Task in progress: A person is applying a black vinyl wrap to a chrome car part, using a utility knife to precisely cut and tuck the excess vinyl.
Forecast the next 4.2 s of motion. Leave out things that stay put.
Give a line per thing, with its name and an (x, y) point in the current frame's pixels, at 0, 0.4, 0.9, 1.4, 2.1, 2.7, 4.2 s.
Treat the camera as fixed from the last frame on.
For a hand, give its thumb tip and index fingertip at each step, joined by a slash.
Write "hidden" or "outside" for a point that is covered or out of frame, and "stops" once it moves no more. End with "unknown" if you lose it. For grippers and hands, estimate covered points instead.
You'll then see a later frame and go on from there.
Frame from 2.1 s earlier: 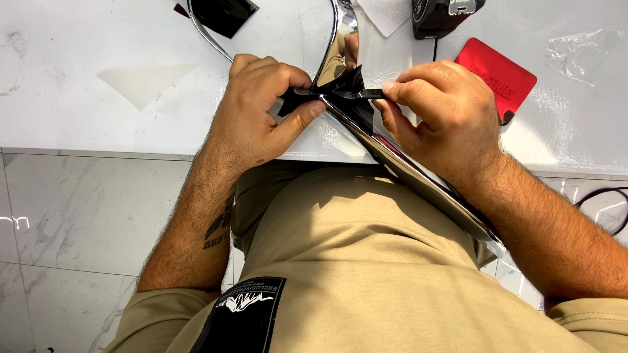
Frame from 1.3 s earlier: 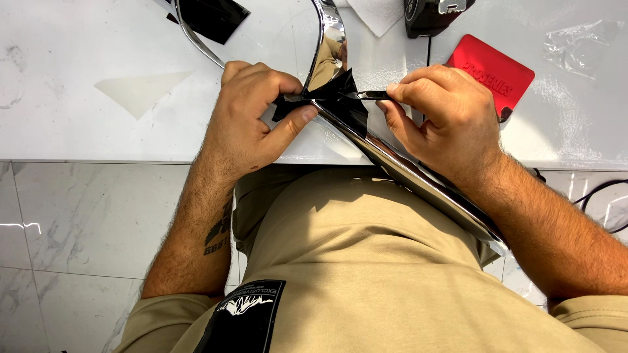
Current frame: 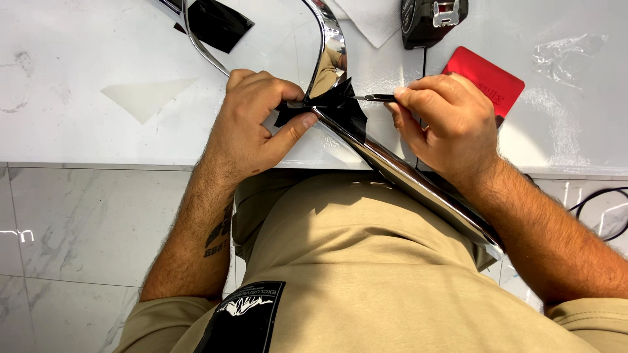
chrome car trim with black vinyl: (319, 104) (318, 108) (318, 104) (332, 95) (340, 94) stops
black and red utility knife: (385, 97) (420, 90) (372, 85) (378, 80) (422, 64) (387, 91) (387, 87)
narrow black vinyl offcut: (286, 112) (297, 112) hidden hidden hidden (361, 66) (369, 65)
left hand: (314, 117)/(299, 106) (287, 106)/(287, 105) (292, 104)/(293, 105) (310, 83)/(315, 89) (342, 44)/(349, 61) (341, 39)/(349, 58) (352, 39)/(358, 55)
right hand: (393, 99)/(401, 96) (392, 95)/(399, 88) (325, 129)/(356, 47) (329, 118)/(374, 16) (411, 76)/(418, 66) (395, 91)/(398, 87) (401, 79)/(399, 82)

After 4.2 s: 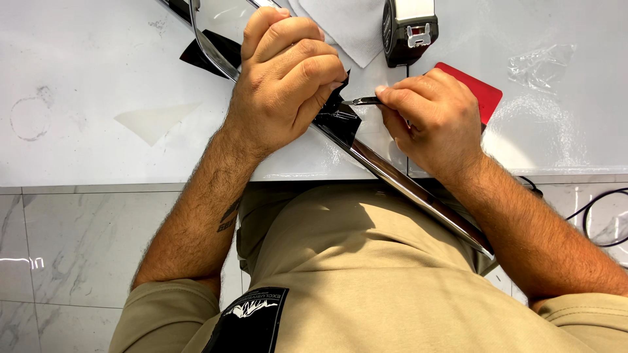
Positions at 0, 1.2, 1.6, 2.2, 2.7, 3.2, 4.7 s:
chrome car trim with black vinyl: (326, 110) (309, 110) (314, 98) (296, 107) (297, 116) (324, 113) (321, 118)
black and red utility knife: (371, 101) (383, 162) (397, 147) (379, 166) (365, 174) (393, 161) (375, 173)
narrow black vinyl offcut: (342, 83) (169, 86) (180, 87) (169, 77) stops
left hand: (329, 62)/(337, 75) (161, 79)/(156, 77) (189, 101)/(194, 99) (277, 116)/(275, 101) (279, 124)/(277, 120) (314, 122)/(304, 118) (315, 121)/(309, 119)
right hand: (383, 94)/(381, 96) (354, 171)/(366, 152) (372, 159)/(377, 142) (361, 170)/(364, 154) (362, 174)/(358, 160) (385, 169)/(384, 142) (358, 156)/(345, 146)

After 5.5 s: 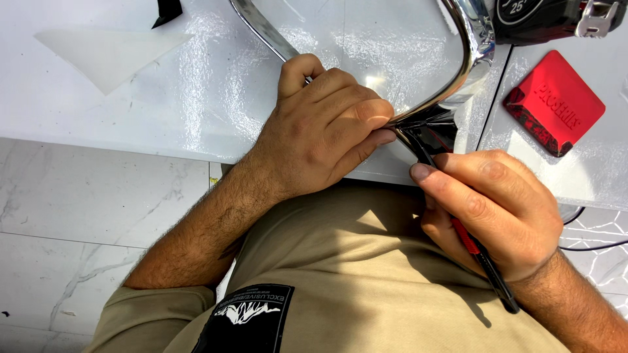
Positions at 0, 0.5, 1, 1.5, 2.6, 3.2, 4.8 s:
black and red utility knife: (457, 224) (452, 224) (453, 230) (486, 238) (401, 185) (427, 199) (421, 194)
left hand: (395, 125)/(384, 115) (395, 127)/(384, 116) (396, 127)/(387, 117) (392, 132)/(385, 131) (378, 123)/(385, 116) (378, 126)/(379, 120) (377, 126)/(380, 115)
right hand: (433, 181)/(420, 172) (433, 186)/(418, 177) (429, 203)/(420, 182) (454, 196)/(445, 182) (431, 131)/(417, 146) (426, 149)/(444, 167) (416, 144)/(414, 132)

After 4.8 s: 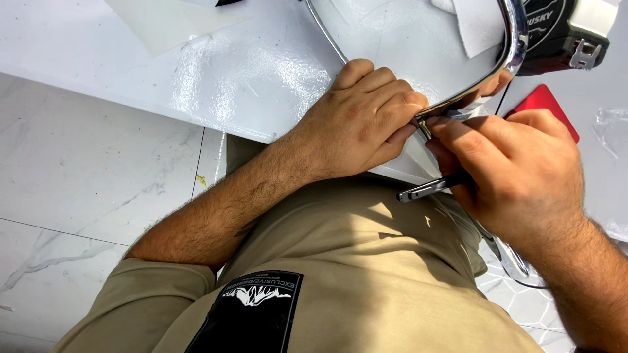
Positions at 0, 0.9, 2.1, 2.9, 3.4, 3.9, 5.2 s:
chrome car trim with black vinyl: (424, 117) (440, 119) hidden (431, 121) (432, 121) (434, 121) (436, 126)
black and red utility knife: (442, 183) (579, 244) (524, 147) (527, 150) (530, 152) (537, 154) (583, 171)
left hand: (410, 119)/(416, 108) (422, 122)/(417, 122) unknown
right hand: (442, 138)/(442, 128) (545, 185)/(526, 167) (512, 145)/(495, 132) (502, 142)/(492, 136) (502, 143)/(495, 136) (504, 143)/(499, 137) (533, 160)/(522, 133)

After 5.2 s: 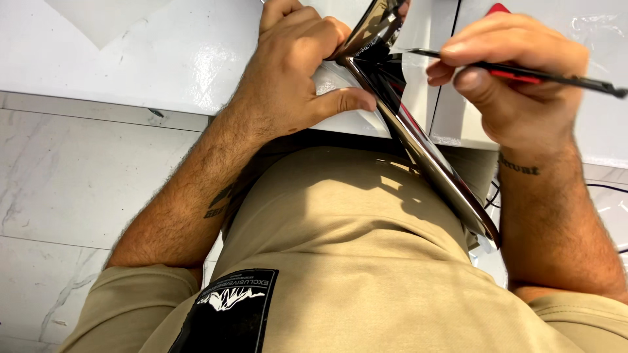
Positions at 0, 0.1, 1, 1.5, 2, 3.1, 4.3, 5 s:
chrome car trim with black vinyl: (353, 59) (350, 60) (350, 61) (351, 61) (373, 55) (355, 60) stops
black and red utility knife: (515, 74) (498, 52) (480, 32) (482, 30) (516, 30) (478, 50) (481, 47) (530, 35)
left hand: (374, 106)/(333, 61) (374, 94)/(334, 60) (375, 85)/(337, 59) (375, 85)/(338, 60) (359, 60)/(345, 65) (355, 73)/(341, 51) (356, 74)/(341, 50) (358, 89)/(344, 23)
right hand: (458, 74)/(449, 50) (442, 62)/(426, 45) (428, 45)/(411, 37) (431, 42)/(413, 35) (471, 38)/(450, 26) (418, 55)/(415, 46) (425, 50)/(420, 39) (482, 57)/(464, 37)

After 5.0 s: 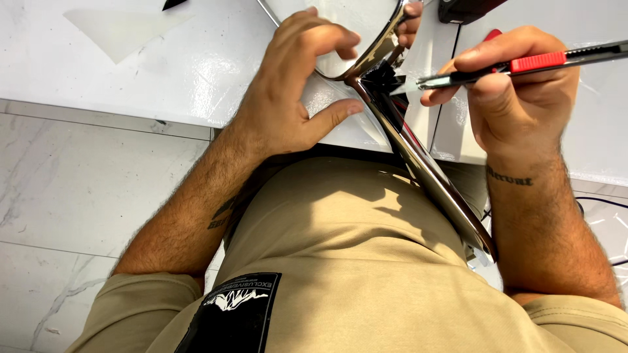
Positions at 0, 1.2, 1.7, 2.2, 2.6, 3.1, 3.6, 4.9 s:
chrome car trim with black vinyl: (361, 78) (376, 85) (376, 85) (370, 84) (365, 88) (364, 87) (370, 89) (370, 80)
black and red utility knife: (525, 65) (467, 185) (467, 181) (491, 211) (500, 222) (498, 214) (498, 215) (458, 206)
left hand: (364, 108)/(353, 49) (375, 87)/(360, 85) (363, 90)/(357, 89) (358, 90)/(358, 84) (350, 95)/(356, 88) (355, 92)/(353, 89) (359, 102)/(365, 88) (381, 89)/(368, 76)
right hand: (481, 84)/(464, 63) (426, 176)/(442, 164) (423, 176)/(443, 157) unknown

